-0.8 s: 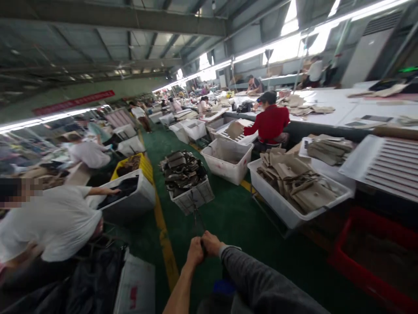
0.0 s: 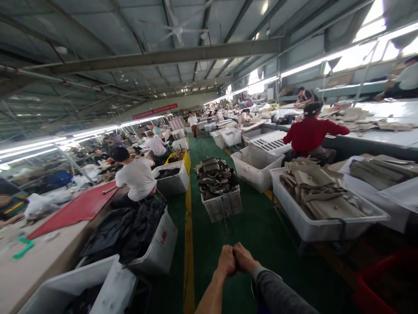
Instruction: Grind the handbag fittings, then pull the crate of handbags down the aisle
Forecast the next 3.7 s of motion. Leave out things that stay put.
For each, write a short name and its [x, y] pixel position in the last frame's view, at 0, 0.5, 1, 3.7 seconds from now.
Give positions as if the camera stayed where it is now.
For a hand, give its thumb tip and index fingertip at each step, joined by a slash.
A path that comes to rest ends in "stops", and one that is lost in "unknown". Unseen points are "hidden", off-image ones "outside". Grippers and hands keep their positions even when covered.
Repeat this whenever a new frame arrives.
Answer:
white plastic crate of handbags with pull strap: [219, 189] [233, 210] [298, 265] hidden
left hand: [237, 261]/[235, 253] outside outside unknown
right hand: [237, 259]/[233, 256] outside outside unknown

